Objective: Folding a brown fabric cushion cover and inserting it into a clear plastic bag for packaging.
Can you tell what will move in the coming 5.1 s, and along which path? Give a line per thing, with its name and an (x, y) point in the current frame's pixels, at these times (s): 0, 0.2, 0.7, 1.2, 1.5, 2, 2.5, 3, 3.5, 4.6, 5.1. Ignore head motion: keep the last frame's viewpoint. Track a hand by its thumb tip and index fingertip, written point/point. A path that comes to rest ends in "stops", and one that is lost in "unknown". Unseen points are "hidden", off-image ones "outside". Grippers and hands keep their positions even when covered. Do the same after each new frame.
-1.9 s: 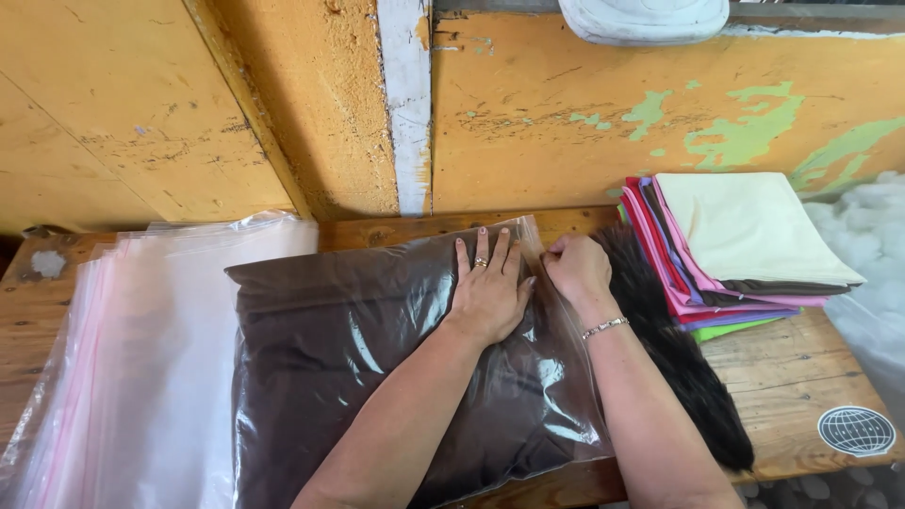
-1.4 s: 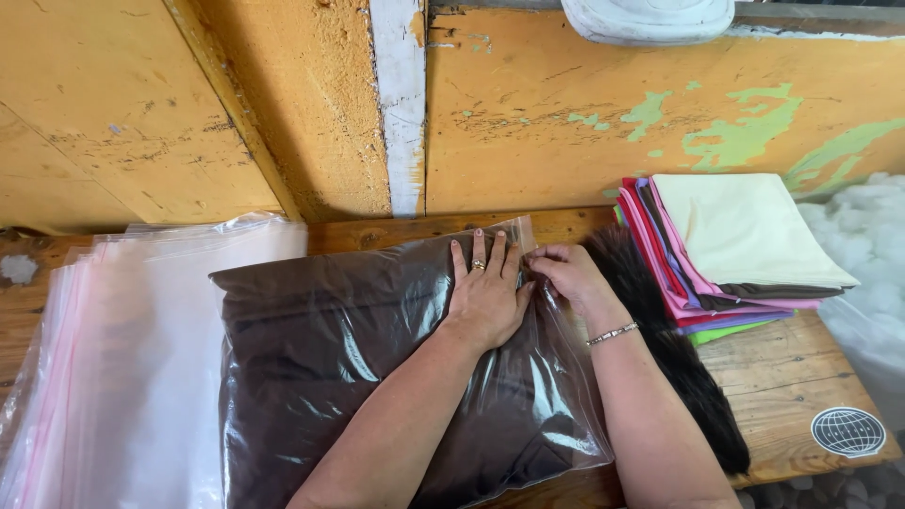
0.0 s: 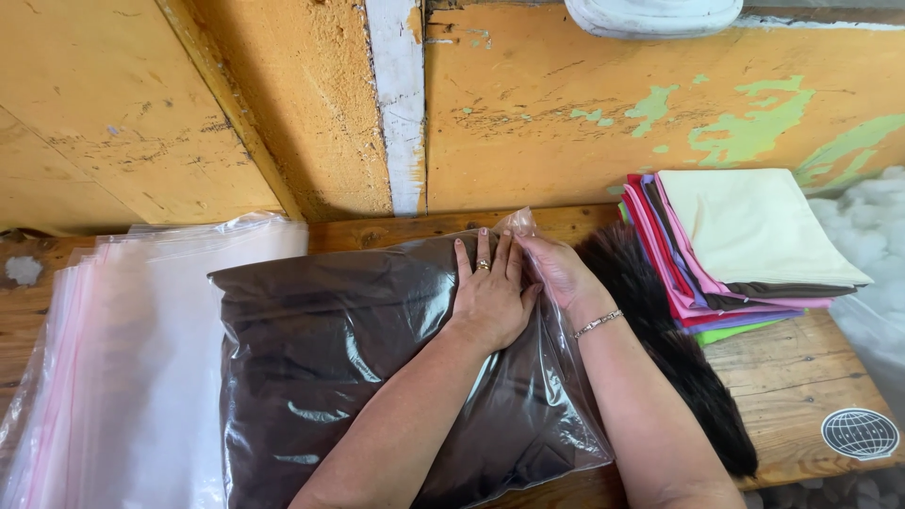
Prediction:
left hand: (539, 288)/(518, 243) (539, 290)/(520, 246) (537, 293)/(521, 257) stops
right hand: (512, 234)/(505, 227) (527, 238)/(526, 231) (537, 252)/(542, 249) (528, 222)/(535, 214) (525, 221)/(526, 216) (528, 221)/(528, 218) (532, 219)/(529, 220) (531, 235)/(531, 232) stops

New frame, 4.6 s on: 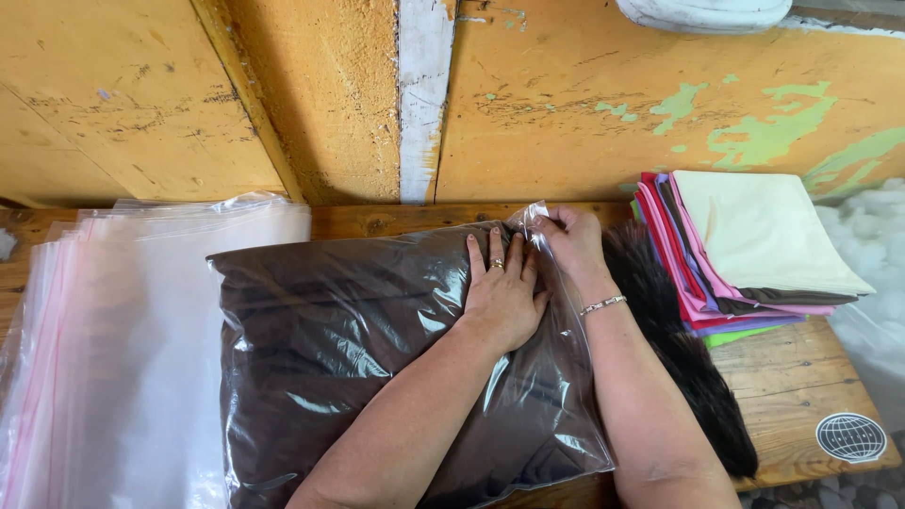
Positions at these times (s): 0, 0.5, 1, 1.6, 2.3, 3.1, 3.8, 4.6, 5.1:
right hand: (535, 219)/(533, 217) (536, 225)/(534, 221) (540, 234)/(538, 231) (543, 242)/(544, 240) (542, 243)/(543, 241) (541, 243)/(540, 242) (539, 231)/(539, 228) (533, 224)/(534, 221) (535, 233)/(538, 231)

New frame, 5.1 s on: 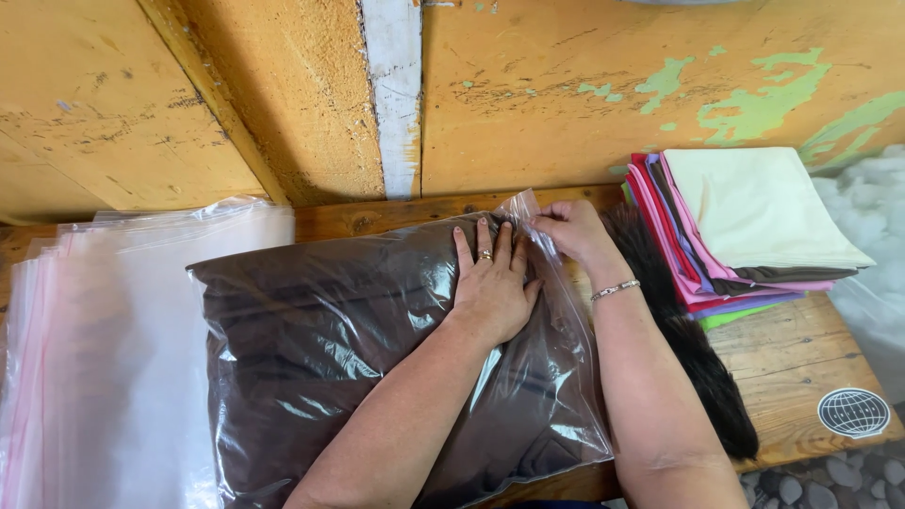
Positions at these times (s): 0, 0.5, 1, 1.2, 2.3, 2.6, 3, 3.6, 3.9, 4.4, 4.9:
right hand: (528, 222)/(530, 220) (533, 229)/(536, 231) (537, 233)/(535, 232) (542, 230)/(536, 228) (541, 242)/(543, 242) stops

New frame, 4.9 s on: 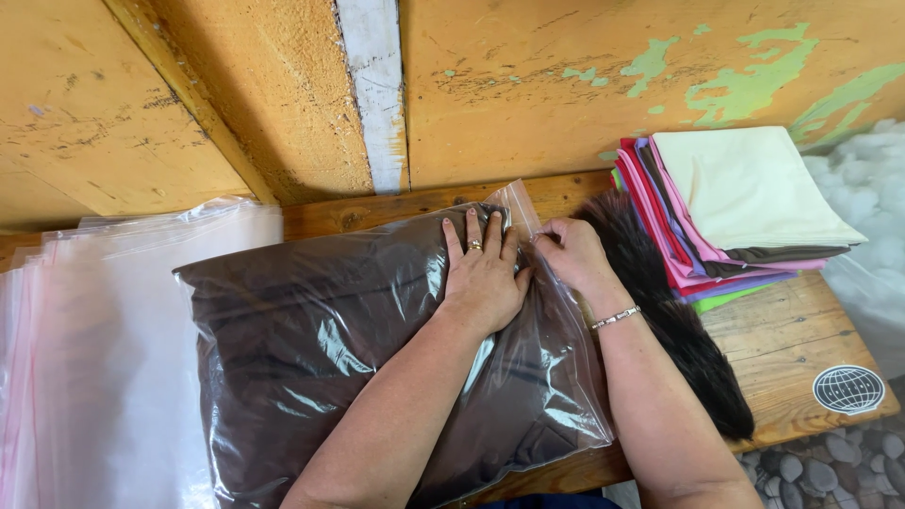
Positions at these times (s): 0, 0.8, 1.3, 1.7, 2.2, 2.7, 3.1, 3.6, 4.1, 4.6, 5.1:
right hand: (534, 237)/(533, 235) (538, 232)/(532, 230) (530, 229)/(530, 228) (526, 227)/(527, 227) (526, 219)/(526, 224) (523, 211)/(526, 221) (535, 234)/(534, 237) (543, 254)/(542, 255) (538, 249)/(538, 251) (536, 248)/(538, 247) (528, 229)/(529, 231)

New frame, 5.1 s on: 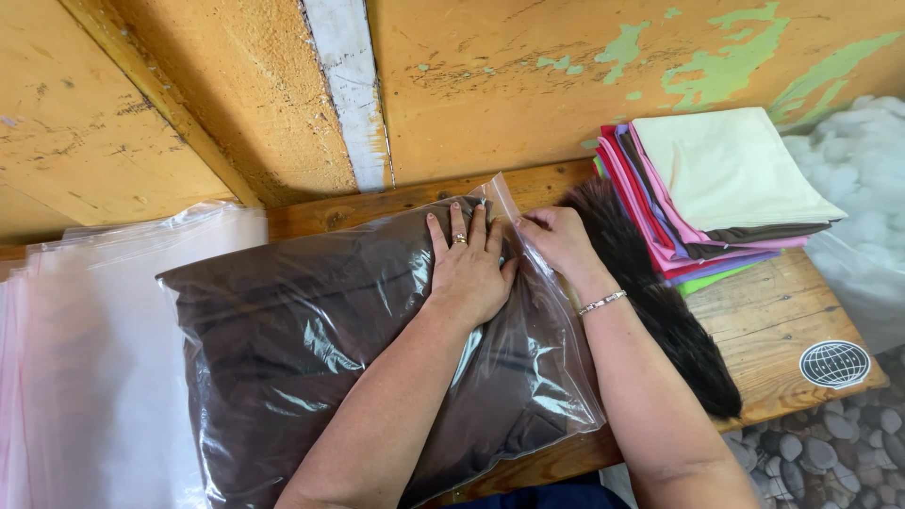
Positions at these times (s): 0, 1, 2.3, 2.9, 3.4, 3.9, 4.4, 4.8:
right hand: (512, 220)/(514, 222) (510, 219)/(511, 215) (521, 239)/(522, 239) (526, 245)/(525, 242) (520, 242)/(520, 241) (518, 244)/(521, 240) (521, 245)/(522, 242) (519, 233)/(518, 232)

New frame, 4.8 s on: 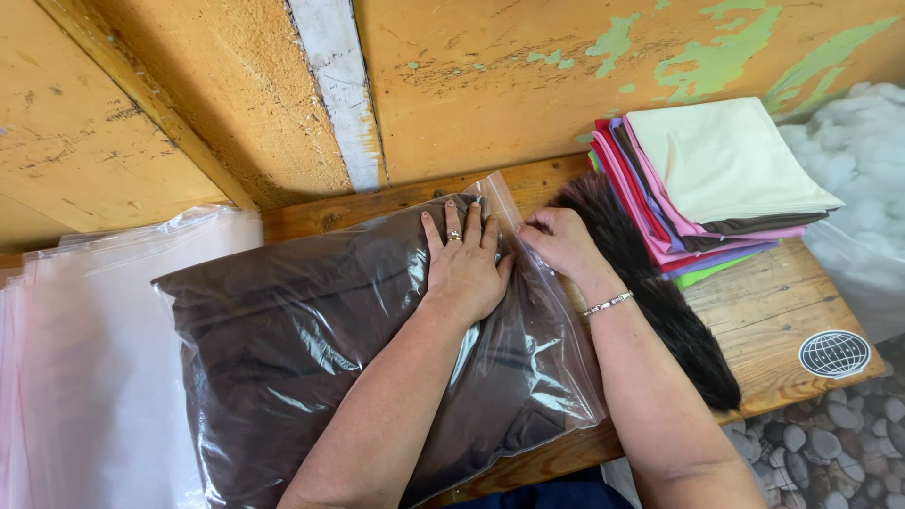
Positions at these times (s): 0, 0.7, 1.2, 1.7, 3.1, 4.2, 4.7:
right hand: (516, 230)/(515, 229) (520, 236)/(523, 237) (528, 252)/(528, 253) (518, 243)/(521, 242) (531, 257)/(529, 258) (535, 269)/(533, 265) (541, 276)/(541, 276)

